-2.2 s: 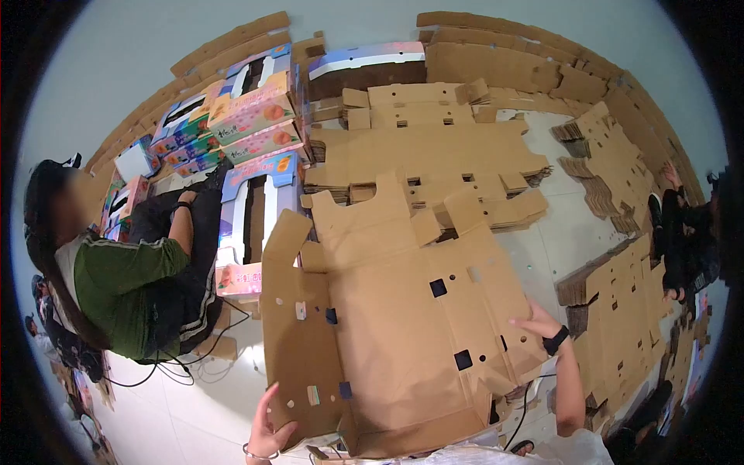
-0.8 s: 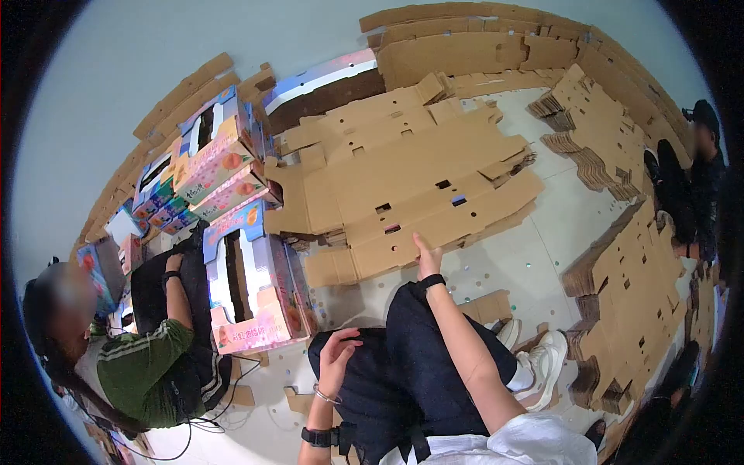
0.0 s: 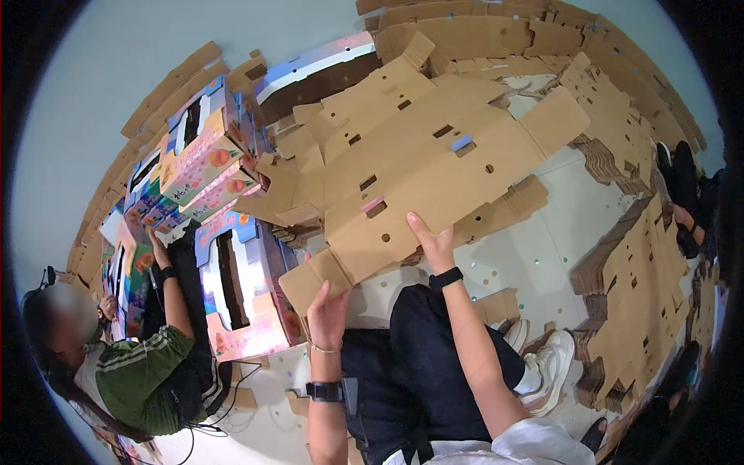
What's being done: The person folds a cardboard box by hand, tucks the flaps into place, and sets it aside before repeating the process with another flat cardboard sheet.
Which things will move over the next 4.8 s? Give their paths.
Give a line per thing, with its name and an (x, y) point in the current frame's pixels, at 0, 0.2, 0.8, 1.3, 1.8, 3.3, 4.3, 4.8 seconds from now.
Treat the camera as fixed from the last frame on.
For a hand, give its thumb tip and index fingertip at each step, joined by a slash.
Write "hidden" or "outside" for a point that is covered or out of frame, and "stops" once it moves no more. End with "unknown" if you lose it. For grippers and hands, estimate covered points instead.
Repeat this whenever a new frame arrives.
unfolded cardboard fruit box: (401, 145) (405, 160) (393, 137) (416, 172) (401, 156) (406, 152) stops
pink and blue fruit box: (238, 285) (238, 285) (238, 285) (238, 285) (238, 285) (241, 280) (381, 395) (383, 387)
left hand: (326, 285)/(322, 262) (337, 294)/(326, 280) (354, 318)/(329, 302) (377, 295)/(369, 288) (340, 261)/(334, 258) (255, 325)/(238, 319) outside/(402, 463) (328, 368)/(306, 342)
right hand: (409, 217)/(413, 204) (457, 226)/(456, 215) (507, 153)/(512, 134) (528, 213)/(528, 205) (490, 199)/(494, 197) (378, 390)/(382, 382) (395, 336)/(397, 293) (407, 356)/(413, 308)

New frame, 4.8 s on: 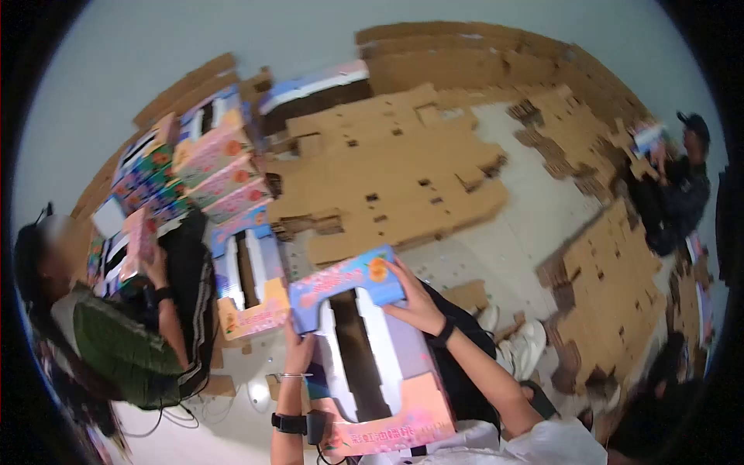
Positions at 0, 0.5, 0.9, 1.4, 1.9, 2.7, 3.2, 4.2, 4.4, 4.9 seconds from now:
pink and blue fruit box: (363, 355) (360, 360) (355, 357) (361, 346) (362, 358) (365, 352) (382, 346) (398, 135) (395, 162) (398, 165)
left hand: (311, 337)/(293, 311) (294, 337)/(282, 323) (283, 342)/(279, 334) (316, 347)/(296, 325) (314, 422)/(312, 428) (351, 382)/(343, 351) (292, 430)/(273, 410) (154, 227)/(147, 203) (344, 306)/(343, 279) (355, 272)/(350, 240)
right hand: (385, 308)/(390, 263) (388, 308)/(391, 267) (384, 308)/(388, 274) (378, 332)/(378, 298) (403, 396)/(409, 390) (397, 370)/(394, 365) (496, 318)/(491, 311) (469, 203)/(466, 203) (416, 224)/(412, 230) (413, 219)/(408, 226)

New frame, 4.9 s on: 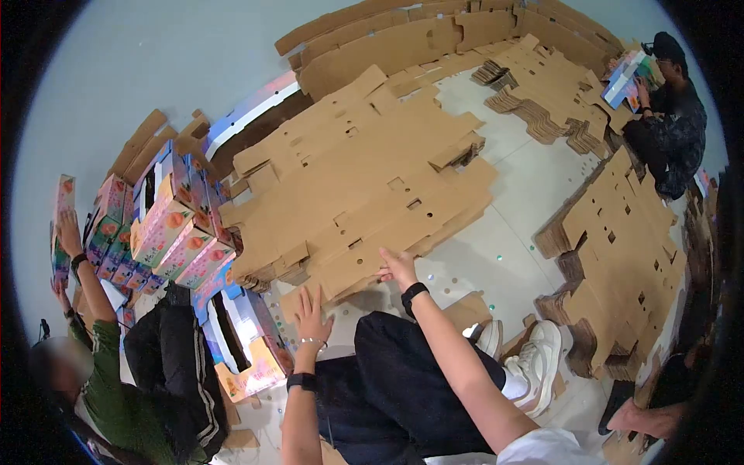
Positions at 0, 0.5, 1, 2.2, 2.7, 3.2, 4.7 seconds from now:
pink and blue fruit box: (349, 186) (351, 180) (338, 170) (331, 167) (342, 190) (343, 187) (337, 195)
orange and blue fruit box: (236, 331) (236, 331) (236, 331) (236, 331) (236, 331) (235, 333) (365, 415)
left hand: (332, 318)/(317, 285) (287, 304)/(281, 282) (290, 257)/(273, 247) (281, 295)/(278, 293) (293, 315)/(279, 319) (271, 361)/(254, 362) (316, 428)/(290, 414)
right hand: (380, 247)/(379, 253) (374, 250)/(375, 251) (375, 231)/(375, 222) (385, 225)/(389, 217) (408, 229)/(408, 247) (403, 250)/(399, 269) (378, 348)/(386, 326)

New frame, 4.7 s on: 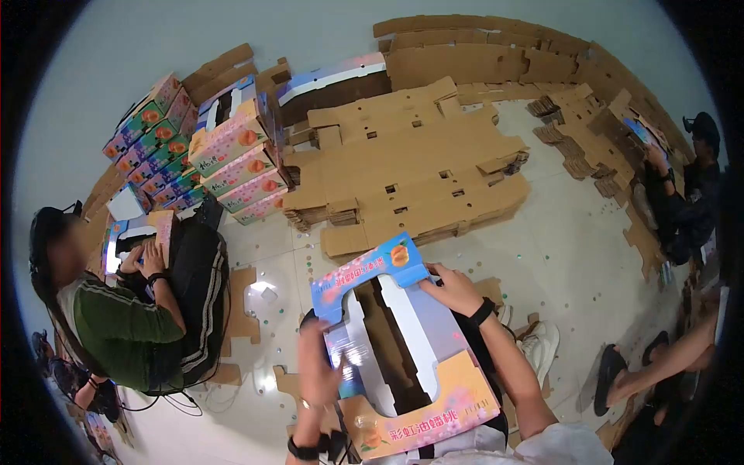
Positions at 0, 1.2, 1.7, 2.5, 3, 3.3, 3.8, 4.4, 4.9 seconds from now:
orange and blue fruit box: (393, 345) (397, 327) (407, 318) (398, 322) (396, 222) (389, 145) (404, 148) (422, 141) hidden
orange and blue fruit box: hidden hidden hidden hidden hidden (200, 270) (200, 270) (261, 252) (259, 247)
left hand: (344, 349)/(327, 324) (326, 401)/(340, 404) (375, 352)/(371, 339) (303, 426)/(292, 413) (212, 250)/(197, 200) (230, 244)/(218, 211) (350, 352)/(349, 329) (302, 299)/(276, 284) (283, 290)/(259, 274)
right hand: (423, 282)/(428, 270) (456, 370)/(459, 365) (411, 363)/(407, 351) (522, 327)/(518, 309) (539, 264)/(536, 251) (452, 220)/(453, 219) (411, 228)/(410, 232) (431, 344)/(432, 349) (437, 335)/(438, 339)

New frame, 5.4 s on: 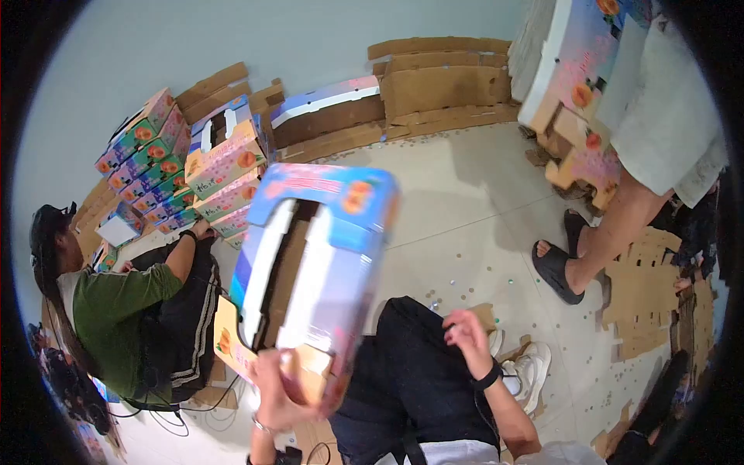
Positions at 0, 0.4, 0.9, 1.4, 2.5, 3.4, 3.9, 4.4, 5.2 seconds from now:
orange and blue fruit box: (300, 279) (404, 373) (408, 364) (400, 365) (391, 360) (397, 363) (415, 360) (417, 311) (403, 214)
orange and blue fruit box: hidden hidden hidden hidden hidden hidden (247, 314) (247, 314) (274, 275)
left hand: (323, 403)/(287, 355) (450, 448)/(433, 418) (443, 439)/(430, 411) (335, 346)/(327, 336) (342, 437)/(345, 434) (375, 399)/(363, 390) (317, 445)/(297, 413) (278, 387)/(269, 367) (276, 319)/(270, 306)
right hand: (453, 331)/(454, 313) (433, 320)/(438, 297) (433, 316)/(431, 298) (423, 312)/(428, 289) (458, 390)/(454, 385) (427, 394)/(413, 386) (514, 339)/(516, 332) (544, 330)/(540, 319) (410, 308)/(406, 308)

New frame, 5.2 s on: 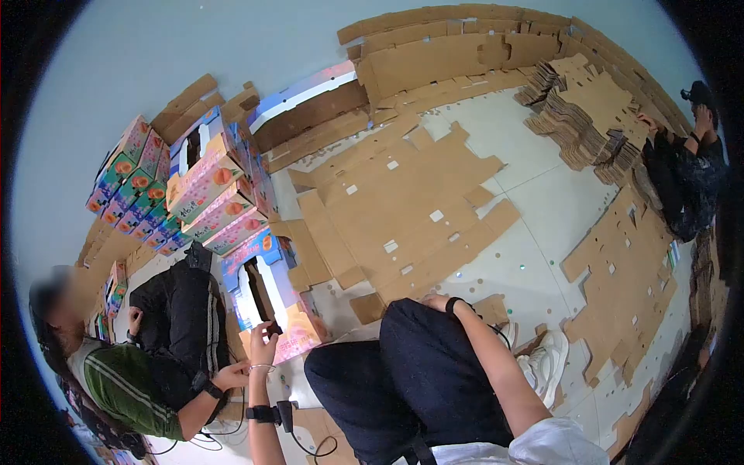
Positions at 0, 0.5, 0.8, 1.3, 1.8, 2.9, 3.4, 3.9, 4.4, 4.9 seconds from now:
orange and blue fruit box: (395, 209) (390, 209) (388, 207) (428, 196) (434, 200) (418, 215) stops
orange and blue fruit box: (265, 294) (268, 293) (268, 294) (267, 296) (252, 298) (320, 407) (352, 408) (367, 403) (372, 399) (366, 396)
left hand: (276, 336)/(269, 323) (303, 339)/(281, 334) (305, 338)/(285, 340) (306, 337)/(285, 338) (272, 327)/(253, 332) (391, 460)/(382, 457) outside/(427, 456) (311, 397)/(287, 382) (305, 391)/(289, 379) (292, 390)/(284, 386)
right hand: (416, 307)/(412, 307) (414, 304)/(404, 276) (410, 302)/(402, 273) (416, 291)/(419, 260) (433, 301)/(426, 282) (346, 375)/(332, 327) (375, 362)/(351, 316) (381, 330)/(374, 311) (391, 324)/(391, 311) (467, 450)/(451, 399)

